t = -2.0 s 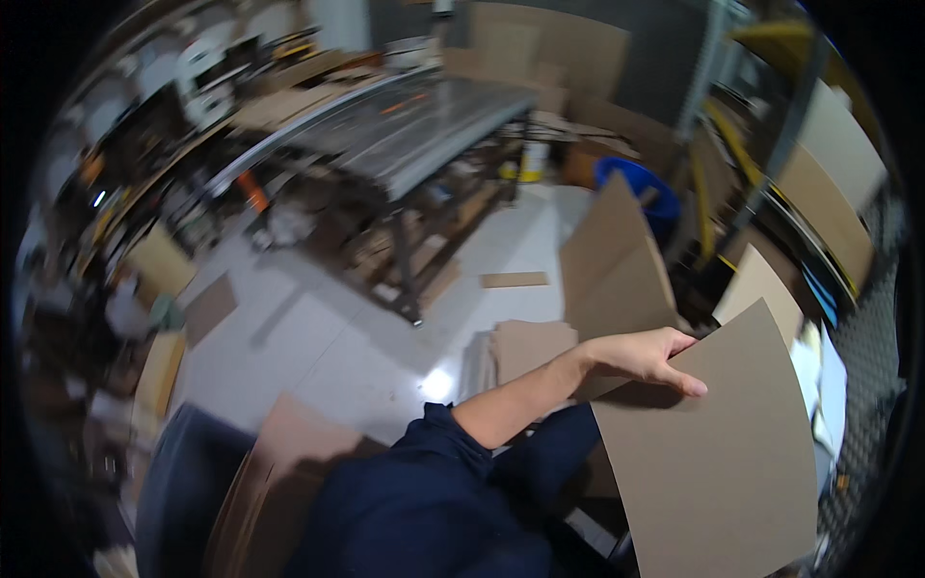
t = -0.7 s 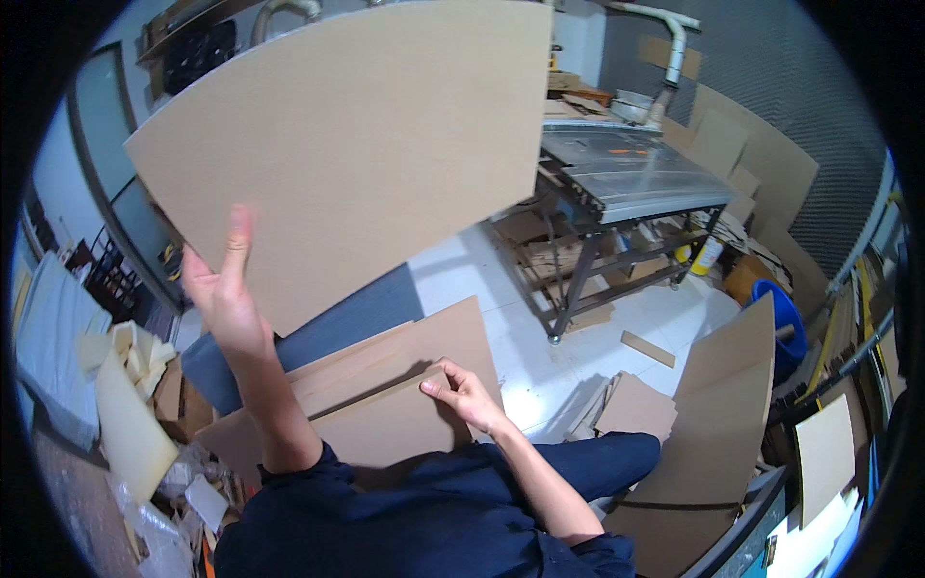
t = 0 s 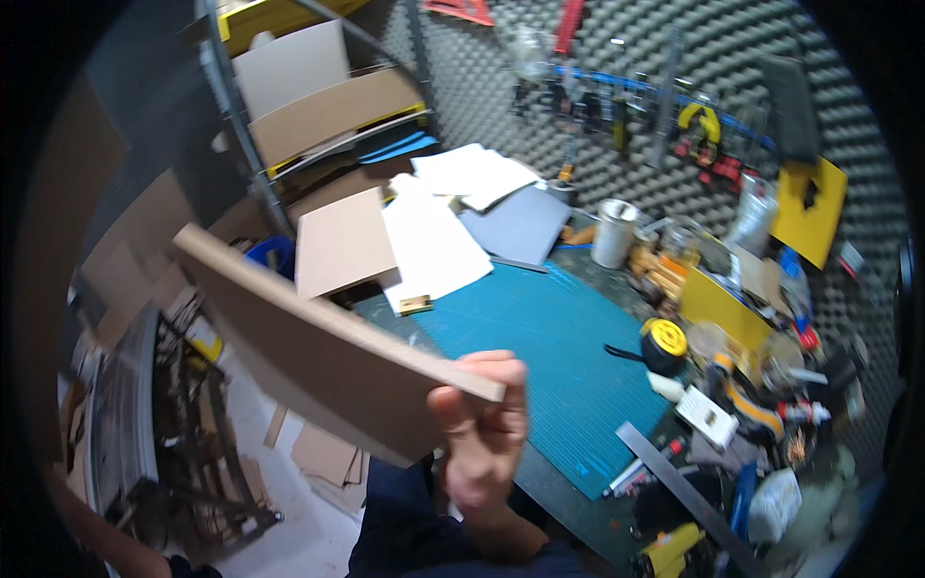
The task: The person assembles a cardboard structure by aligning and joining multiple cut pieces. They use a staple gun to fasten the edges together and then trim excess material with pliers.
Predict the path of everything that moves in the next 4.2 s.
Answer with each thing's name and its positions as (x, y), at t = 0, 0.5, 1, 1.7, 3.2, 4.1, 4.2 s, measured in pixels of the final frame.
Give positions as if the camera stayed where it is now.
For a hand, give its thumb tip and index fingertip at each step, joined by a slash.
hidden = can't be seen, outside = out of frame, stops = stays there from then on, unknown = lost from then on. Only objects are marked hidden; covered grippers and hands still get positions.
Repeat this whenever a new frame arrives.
brown MDF board: (104, 326) (334, 91) (423, 241) (449, 291) (440, 361) (474, 322) (476, 325)
brown MDF board: (332, 361) (707, 410) (641, 394) (620, 408) (534, 440) (589, 432) (588, 433)
right hand: (435, 399)/(454, 380) (792, 558)/(774, 552) (740, 452)/(783, 440) (675, 456)/(704, 409) (435, 465)/(591, 400) (568, 478)/(670, 407) (570, 480)/(665, 398)

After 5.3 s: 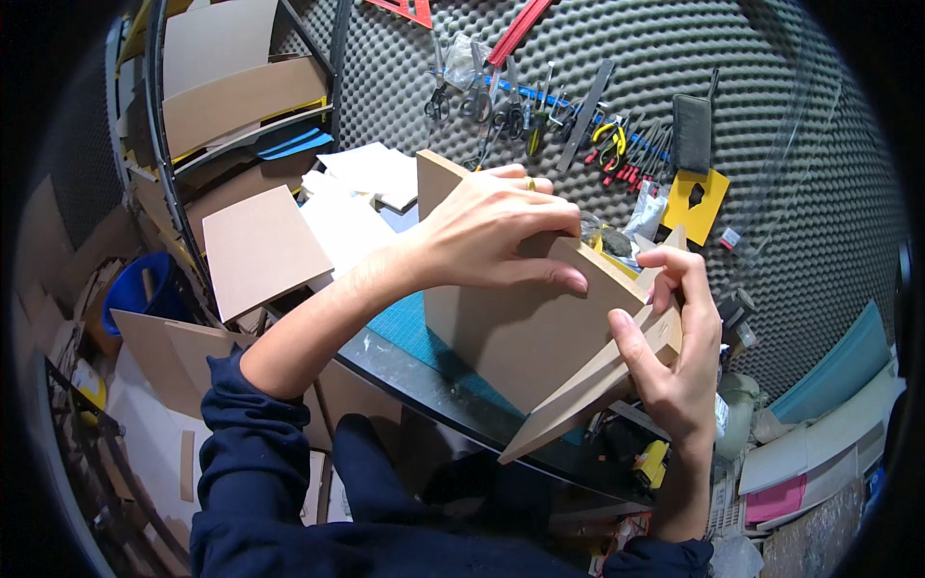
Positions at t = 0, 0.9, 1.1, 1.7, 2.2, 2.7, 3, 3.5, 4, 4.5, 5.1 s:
brown MDF board: (513, 318) (506, 285) (512, 285) (526, 329) (523, 327) (557, 366) (551, 352) (568, 385) (526, 345) (509, 349) (513, 391)
brown MDF board: (600, 376) (583, 377) (592, 377) (635, 408) (638, 402) (674, 349) (672, 332) (675, 360) (621, 375) (628, 351) (614, 376)
teal cutting mat: (441, 361) (441, 361) (426, 344) (406, 378) (388, 361) (501, 320) (468, 401) (429, 387) stops
left hand: (574, 293)/(556, 238) (389, 327)/(356, 307) (384, 312)/(350, 306) (348, 343)/(323, 360) (432, 423)/(450, 406) (413, 415)/(436, 410) (427, 417)/(448, 409) (625, 398)/(565, 287) (591, 305)/(536, 252) (584, 319)/(538, 259) (615, 357)/(640, 331)
right hand: (629, 323)/(653, 279) (641, 306)/(657, 306) (644, 305)/(662, 307) (669, 370)/(689, 355) (660, 359)/(680, 344) (638, 422)/(667, 393) (638, 407)/(668, 373) (644, 444)/(684, 394) (629, 386)/(668, 351) (563, 388)/(666, 312) (662, 414)/(688, 336)

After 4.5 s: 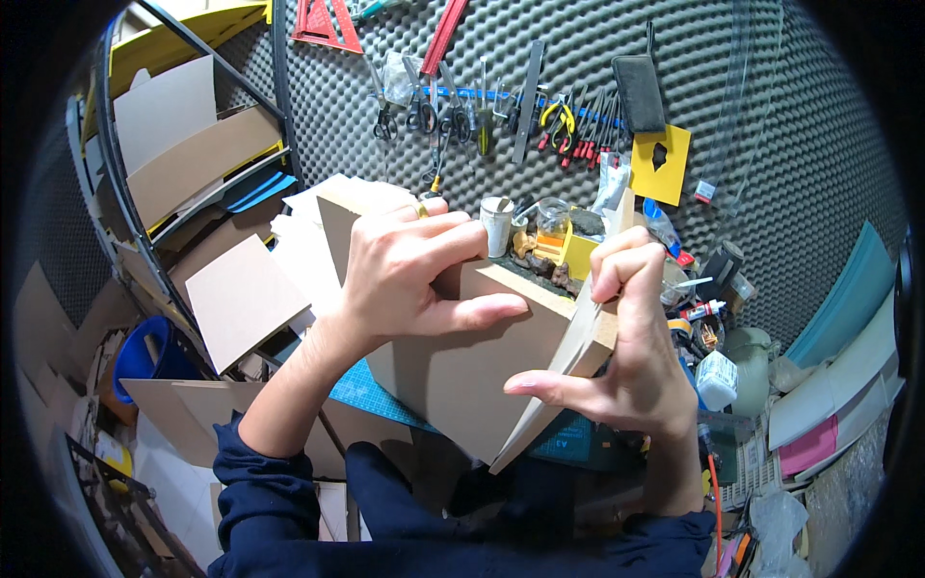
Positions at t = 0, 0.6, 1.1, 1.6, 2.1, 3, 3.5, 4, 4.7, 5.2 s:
brown MDF board: (448, 358) (449, 400) (458, 402) (437, 375) (452, 363) (464, 367) (467, 388) (342, 243) (452, 352) (425, 351)
brown MDF board: (571, 340) (556, 369) (558, 368) (548, 355) (555, 361) (557, 350) (581, 338) (602, 295) (554, 322) (532, 310)
left hand: (522, 314)/(462, 262) (555, 349)/(575, 317) (577, 343)/(584, 321) (570, 317)/(575, 290) (557, 308)/(572, 284) (547, 310)/(570, 279) (538, 312)/(566, 284) (533, 330)/(547, 299) (521, 293)/(537, 267) (476, 274)/(489, 253)
right hand: (512, 388)/(604, 289) (619, 402)/(648, 307) (486, 470)/(516, 446) (488, 455)/(508, 443) (484, 459)/(504, 451) (486, 458)/(495, 456) (483, 461)/(496, 461) (481, 464)/(490, 461) (480, 456)/(485, 458) (468, 453)/(472, 451)

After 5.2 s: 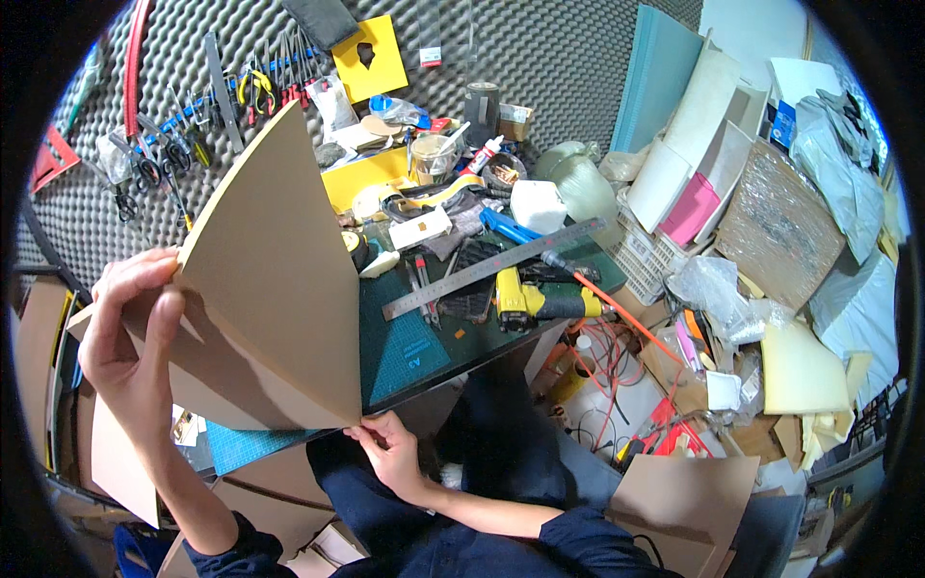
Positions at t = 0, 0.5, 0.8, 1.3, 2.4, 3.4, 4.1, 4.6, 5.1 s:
brown MDF board: (224, 383) (196, 384) (202, 366) (214, 361) (200, 379) (249, 380) (255, 384) (250, 382) (247, 378)
brown MDF board: (282, 275) (268, 280) (281, 264) (271, 262) (239, 271) (299, 262) stops
long steel ruler: (494, 266) (494, 266) (494, 266) (492, 267) (452, 193) stops
left hand: (171, 297)/(165, 272) (140, 321)/(136, 307) (149, 314)/(144, 301) (177, 303)/(170, 290) (195, 288)/(185, 269) (198, 285)/(188, 264) stops
right hand: (357, 430)/(359, 426) (354, 437)/(359, 429) (480, 339)/(478, 331) (536, 265)/(528, 247) (440, 280)/(440, 270) (368, 429)/(375, 421) stops

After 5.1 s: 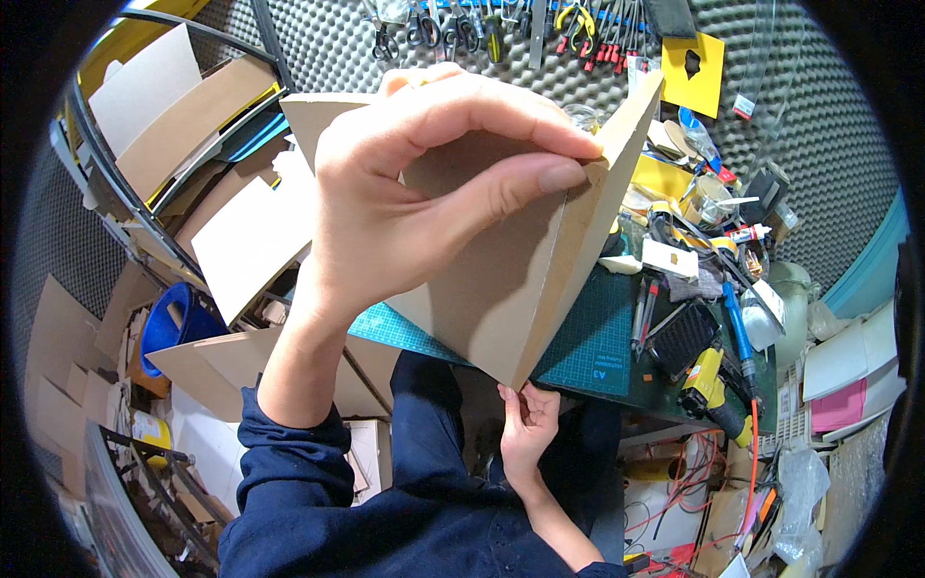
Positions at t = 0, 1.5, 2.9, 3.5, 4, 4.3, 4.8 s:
brown MDF board: (462, 282) (412, 261) (405, 194) (476, 296) (488, 292) (481, 285) (470, 285)
brown MDF board: (593, 224) (539, 218) (567, 215) (612, 240) (618, 241) (604, 233) (589, 213)
left hand: (555, 182)/(565, 148) (477, 147)/(496, 120) (507, 199)/(498, 183) (566, 174)/(579, 149) (585, 178)/(598, 156) (568, 181)/(583, 146) (544, 176)/(551, 145)
right hand: (509, 392)/(520, 388) (499, 394)/(511, 388) (551, 411)/(562, 401) (513, 390)/(535, 379) (513, 392)/(525, 390) (509, 392)/(524, 392) (504, 391)/(519, 390)

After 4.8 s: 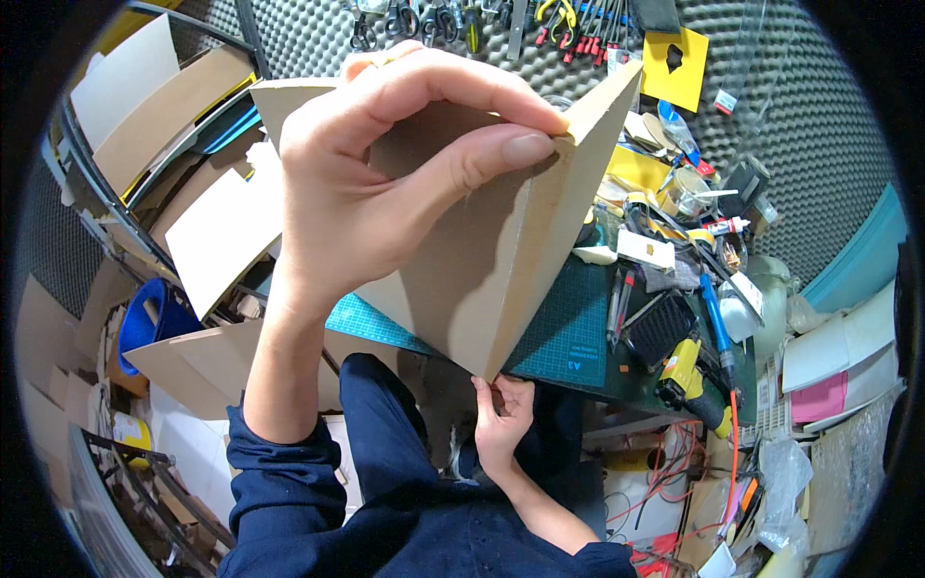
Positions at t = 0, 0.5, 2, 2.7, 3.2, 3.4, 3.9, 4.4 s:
brown MDF board: (441, 275) (427, 253) (340, 96) stops
brown MDF board: (564, 202) (512, 196) (529, 196) stops
orange air hose with coupler: (736, 429) (736, 429) (739, 367) (742, 459) (747, 465) (750, 459) stops
left hand: (512, 157)/(519, 125) (383, 136)/(404, 112) (670, 429)/(692, 411) (686, 420)/(706, 393) (684, 419)/(708, 395) (683, 416)/(714, 387) (657, 413)/(688, 369) (661, 416)/(688, 374)
right hand: (477, 383)/(493, 381) (557, 415)/(557, 408) (730, 362)/(743, 361) (723, 453)/(736, 435) (719, 453)/(734, 429) (718, 469)/(731, 457) (658, 426)/(662, 426) (651, 421)/(655, 422)

